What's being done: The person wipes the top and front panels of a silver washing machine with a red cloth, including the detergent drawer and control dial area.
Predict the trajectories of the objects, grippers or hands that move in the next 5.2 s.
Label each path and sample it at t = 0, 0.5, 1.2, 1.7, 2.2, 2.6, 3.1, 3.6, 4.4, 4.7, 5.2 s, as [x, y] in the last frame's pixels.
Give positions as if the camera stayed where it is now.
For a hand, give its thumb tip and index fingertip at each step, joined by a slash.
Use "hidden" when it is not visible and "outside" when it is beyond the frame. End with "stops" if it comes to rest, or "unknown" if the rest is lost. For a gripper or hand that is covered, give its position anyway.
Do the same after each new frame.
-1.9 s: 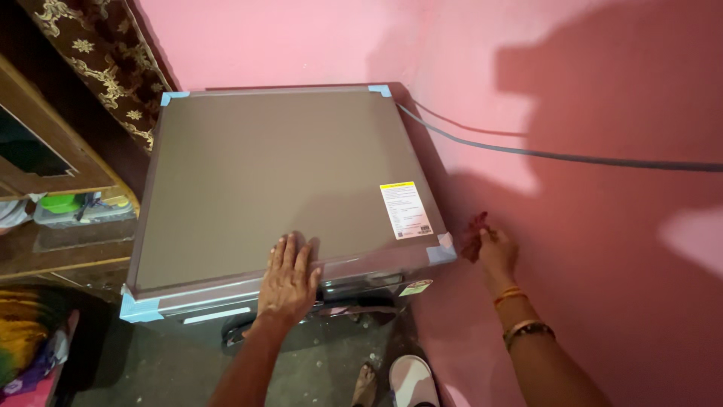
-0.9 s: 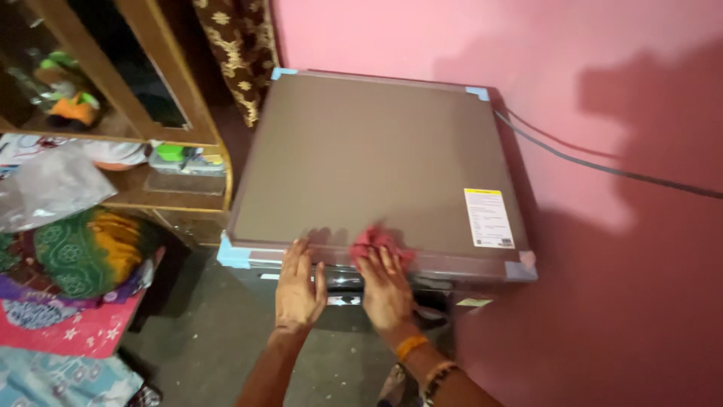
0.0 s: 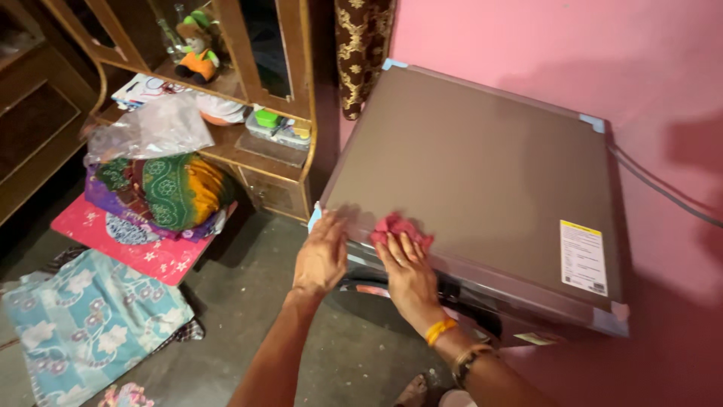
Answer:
red cloth: [400, 233] [387, 231] [383, 219] [564, 252] [448, 215] [490, 213] [556, 186] [437, 185] [481, 174] [574, 166] [381, 147]
left hand: [345, 242]/[349, 219] [326, 250]/[329, 225] [330, 248]/[331, 220] [330, 248]/[330, 220] [333, 248]/[333, 221] [356, 230]/[348, 210] [414, 205]/[399, 185] [407, 208]/[394, 189] [408, 207]/[393, 189] [409, 202]/[394, 184] [360, 149]/[345, 135]
right hand: [389, 270]/[383, 241] [395, 275]/[375, 245] [384, 254]/[368, 230] [520, 264]/[535, 246] [439, 246]/[442, 225] [469, 233]/[481, 219] [526, 213]/[535, 195] [441, 215]/[437, 193] [481, 209]/[477, 188] [540, 182]/[547, 168] [385, 186]/[378, 165]

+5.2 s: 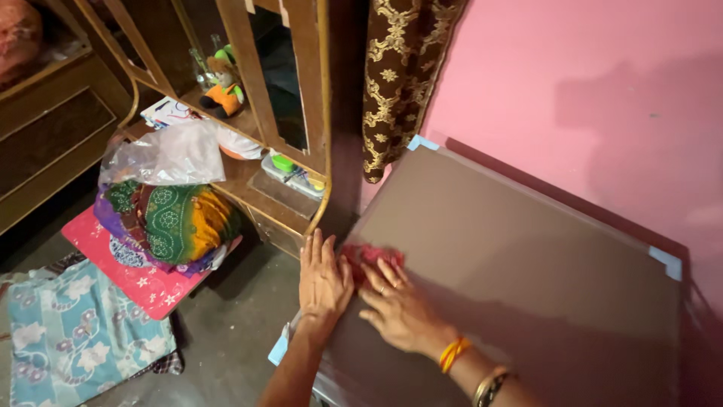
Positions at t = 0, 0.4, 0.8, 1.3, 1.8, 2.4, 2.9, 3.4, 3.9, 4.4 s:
red cloth: [371, 259] [393, 183] [366, 212] [386, 188] [601, 246] [449, 292] [521, 296] [490, 341] [467, 326] [464, 339]
left hand: [344, 257]/[331, 234] [349, 259]/[335, 237] [349, 262]/[333, 238] [350, 263]/[331, 237] [347, 258]/[333, 236] [358, 261]/[346, 236] [407, 268]/[396, 241] [402, 268]/[389, 243] stops
right hand: [366, 313]/[362, 281] [372, 219]/[375, 194] [372, 245]/[364, 219] [373, 227]/[379, 196] [553, 255]/[575, 240] [440, 345]/[446, 305] [487, 339]/[488, 315] [515, 349]/[515, 330] [476, 335]/[474, 316] [467, 354]/[461, 323]

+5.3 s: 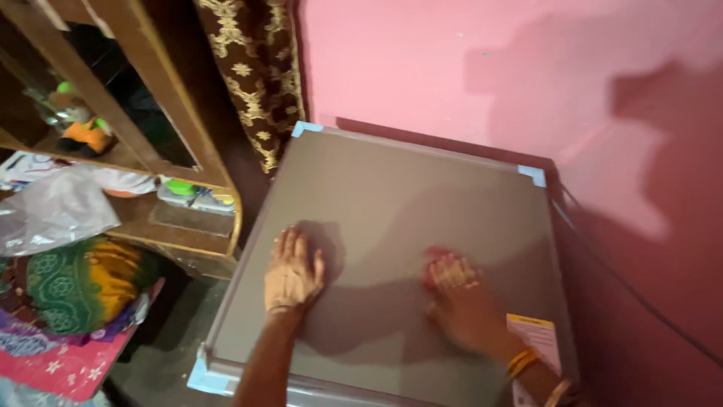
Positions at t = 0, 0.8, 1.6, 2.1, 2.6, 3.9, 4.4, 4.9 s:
red cloth: [445, 267] [455, 270] [251, 202] [265, 183] [451, 249] [444, 284] [345, 327] [437, 297]
left hand: [318, 253]/[300, 235] [322, 253]/[305, 235] [200, 258]/[194, 242] [225, 246]/[222, 229] [326, 259]/[314, 234] [329, 270]/[317, 247] [325, 273]/[314, 253] [331, 281]/[317, 256]
right hand: [427, 312]/[434, 265] [438, 288]/[451, 250] [233, 223]/[242, 198] [249, 207]/[265, 178] [427, 265]/[455, 237] [430, 322]/[443, 274] [339, 357]/[355, 304] [400, 329]/[430, 290]

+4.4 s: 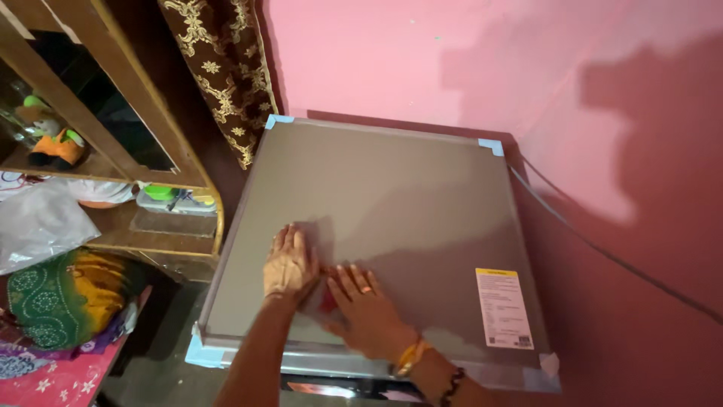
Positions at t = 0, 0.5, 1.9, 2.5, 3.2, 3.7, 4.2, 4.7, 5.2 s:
red cloth: [336, 293] [417, 258] [379, 186] [437, 169] [462, 214] [472, 278] [487, 288] [400, 274] [494, 323]
left hand: [313, 249]/[300, 232] [319, 253]/[303, 234] [321, 252]/[298, 233] [322, 252]/[301, 233] [323, 251]/[301, 232] [320, 252]/[302, 234] [320, 252]/[303, 235] [320, 248]/[302, 230] [308, 282]/[286, 253]
right hand: [333, 319]/[343, 272] [387, 290]/[411, 253] [362, 215]/[368, 190] [415, 188]/[427, 166] [434, 243]/[446, 216] [451, 311]/[466, 275] [474, 313]/[490, 285] [395, 308]/[404, 275] [494, 320]/[483, 314]

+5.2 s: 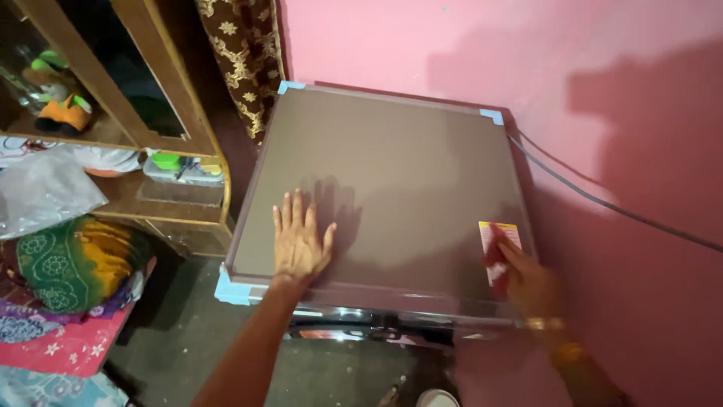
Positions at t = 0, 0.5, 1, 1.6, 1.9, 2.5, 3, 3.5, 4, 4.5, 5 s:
red cloth: [499, 260] [330, 280] [483, 289] [401, 291] [504, 299] [365, 295] [463, 289] [456, 294] [450, 323] [282, 308] [337, 308]
left hand: [331, 225]/[309, 201] [301, 266]/[279, 243] [288, 285]/[268, 261] [303, 291]/[287, 259] [305, 288]/[286, 254] [305, 281]/[287, 247] [299, 281]/[280, 246] [297, 283]/[270, 251] [253, 320]/[253, 296] [222, 300]/[223, 273] [231, 293]/[225, 265]
right hand: [500, 257]/[489, 254] [328, 307]/[329, 278] [462, 309]/[470, 285] [390, 332]/[398, 296] [479, 320]/[498, 296] [358, 332]/[362, 296] [453, 311]/[459, 290] [454, 306]/[454, 295] [453, 333]/[455, 319] [279, 321]/[275, 307] [307, 321]/[325, 307]

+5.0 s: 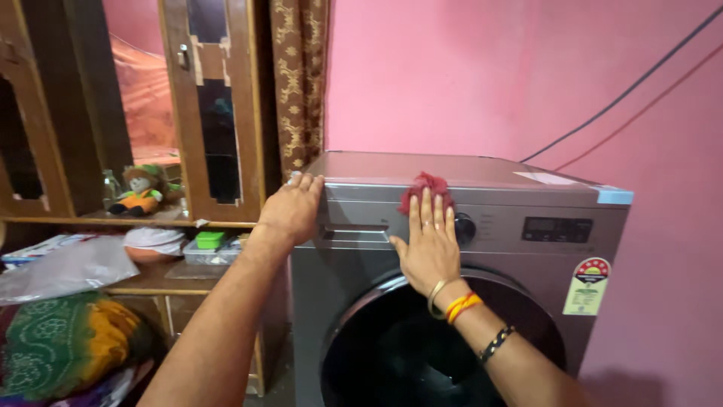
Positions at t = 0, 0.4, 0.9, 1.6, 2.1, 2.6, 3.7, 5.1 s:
red cloth: [426, 194] [337, 205] [346, 211] [362, 236] [368, 239] [366, 214] [407, 183] [506, 220]
left hand: [307, 222]/[312, 178] [291, 207]/[314, 176] [286, 211]/[314, 177] [305, 230]/[309, 174] [310, 245]/[306, 171] [307, 247]/[305, 169] [310, 245]/[305, 169] [403, 219]/[414, 175]
right hand: [391, 242]/[413, 198] [319, 257]/[333, 208] [330, 262]/[337, 213] [326, 273]/[345, 231] [352, 276]/[356, 233] [340, 260]/[355, 208] [386, 216]/[414, 171] [475, 253]/[498, 204]

